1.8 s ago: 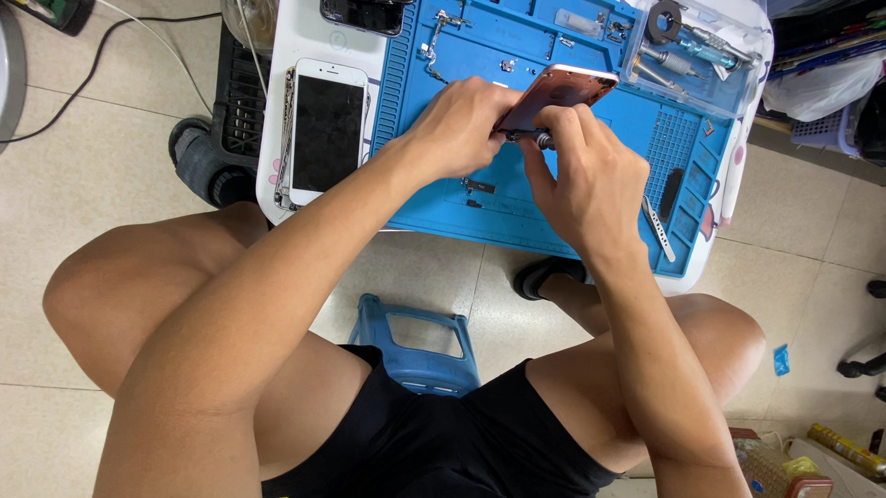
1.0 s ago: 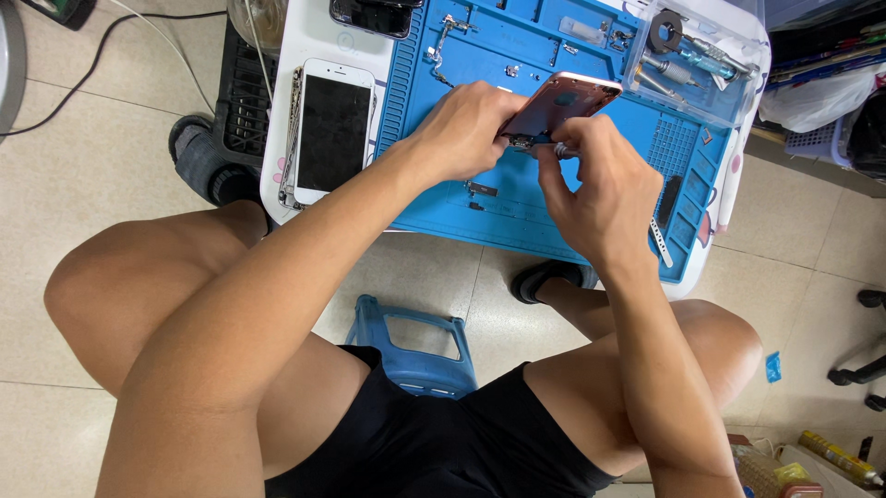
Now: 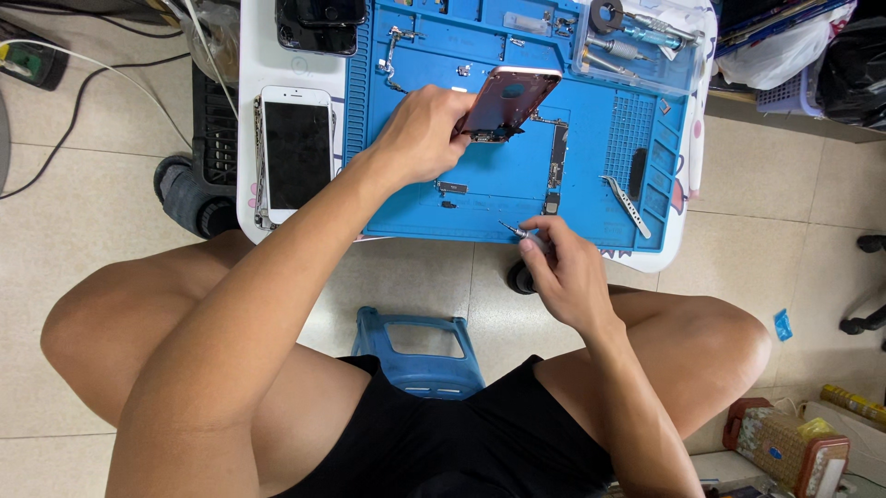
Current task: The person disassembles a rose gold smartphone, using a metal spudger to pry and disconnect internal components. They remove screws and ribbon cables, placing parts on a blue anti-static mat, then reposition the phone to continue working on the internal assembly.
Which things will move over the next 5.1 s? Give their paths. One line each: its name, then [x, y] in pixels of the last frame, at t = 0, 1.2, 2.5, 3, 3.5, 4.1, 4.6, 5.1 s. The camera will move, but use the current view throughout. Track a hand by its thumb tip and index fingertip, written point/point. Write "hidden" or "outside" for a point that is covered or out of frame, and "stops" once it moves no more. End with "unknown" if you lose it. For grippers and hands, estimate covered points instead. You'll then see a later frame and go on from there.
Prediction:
rose gold phone housing: [509, 104] [509, 103] [507, 103] [508, 105] [507, 104] [499, 97] [541, 70] [514, 135]
silver precision screwdriver: [533, 239] [504, 236] hidden [614, 183] [688, 141] [681, 120] stops
curved metal tweezers: [629, 206] [629, 206] [629, 206] [629, 206] [629, 206] [629, 206] [615, 187] [665, 195]
left hand: [463, 132]/[467, 135] [462, 132]/[470, 135] [463, 132]/[468, 135] [464, 134]/[470, 135] [472, 127]/[472, 135] [465, 129]/[476, 126] [529, 153]/[539, 118] [543, 185]/[536, 171]
right hand: [526, 244]/[523, 230] [504, 240]/[503, 224] [510, 249]/[494, 223] [623, 180]/[601, 181] [692, 114]/[697, 107] [700, 99]/[718, 90] [625, 197]/[629, 188] [706, 164]/[694, 152]

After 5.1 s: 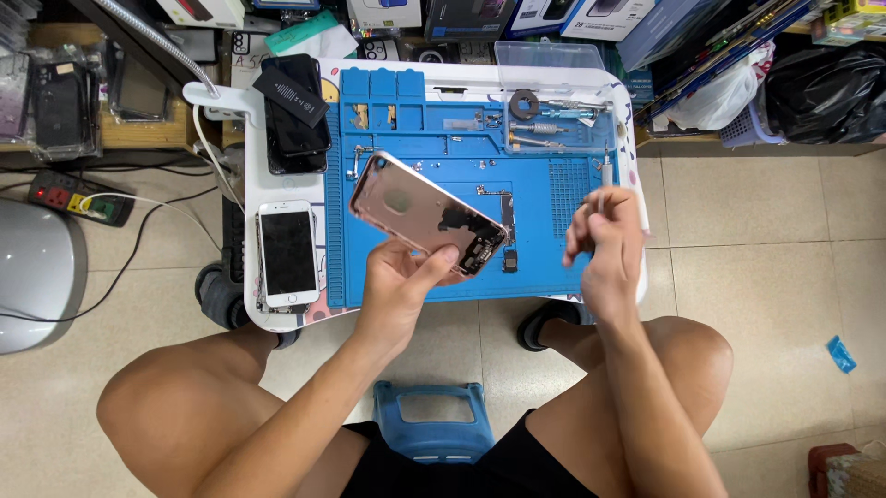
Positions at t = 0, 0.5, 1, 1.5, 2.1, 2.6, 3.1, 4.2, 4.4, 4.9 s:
rose gold phone housing: [428, 216] [490, 221] [476, 298] [460, 276] [465, 279] [465, 283] [461, 284] stops
curved metal tweezers: [587, 242] [596, 219] [540, 245] [495, 252] [488, 253] [488, 264] hidden hidden hidden hidden
left hand: [457, 251]/[454, 240] [370, 244]/[377, 169] [483, 292]/[490, 228] [457, 254]/[449, 219] [464, 253]/[455, 225] [457, 267]/[451, 222] [451, 267]/[449, 222] [447, 259]/[449, 226] [448, 257]/[455, 225] [448, 259]/[454, 232]
right hand: [597, 213]/[589, 204] [560, 203]/[543, 210] [502, 236]/[496, 225] [498, 242]/[487, 237] [489, 244]/[477, 236] [484, 250]/[470, 235] [478, 249]/[464, 232] [478, 248]/[462, 236] [482, 247]/[462, 234] [471, 242]/[459, 237]

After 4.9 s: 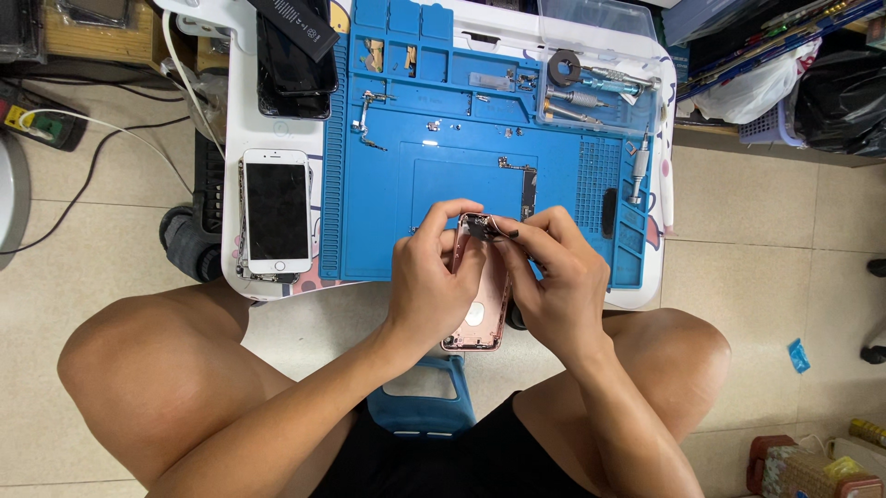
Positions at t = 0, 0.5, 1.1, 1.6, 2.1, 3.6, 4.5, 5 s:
right hand: [503, 231]/[492, 224] [513, 233]/[495, 225] [512, 234]/[503, 226] [511, 233]/[501, 228] [513, 234]/[503, 229] [508, 237]/[498, 230] [525, 236]/[500, 235] [525, 240]/[503, 236]

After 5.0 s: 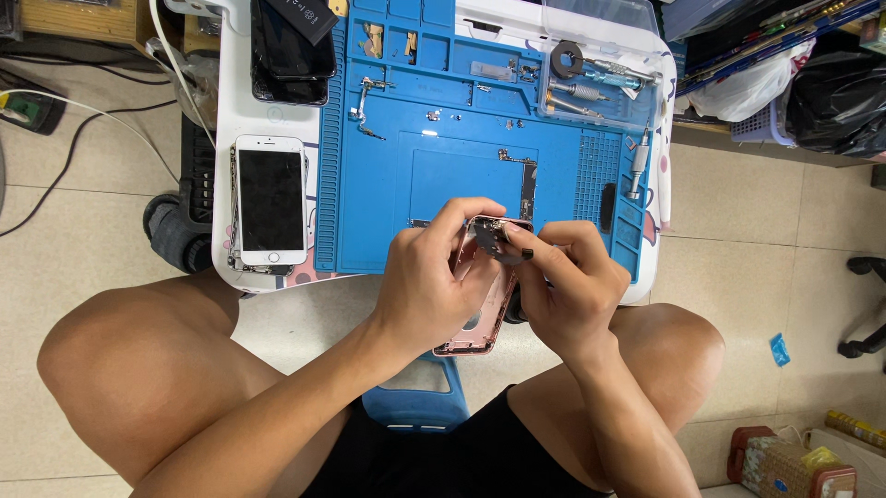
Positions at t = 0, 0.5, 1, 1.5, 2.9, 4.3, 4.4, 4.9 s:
left hand: [484, 248]/[505, 213] [488, 250]/[507, 214] [493, 249]/[506, 218] [499, 248]/[507, 218] [478, 244]/[497, 217] [463, 239]/[474, 209] [462, 238]/[475, 209] [476, 236]/[488, 221]
right hand: [529, 233]/[508, 229] [533, 232]/[507, 233] [531, 232]/[512, 239] [529, 232]/[513, 245] [511, 232]/[498, 225] [518, 235]/[502, 227] [518, 233]/[500, 223] [522, 241]/[499, 229]

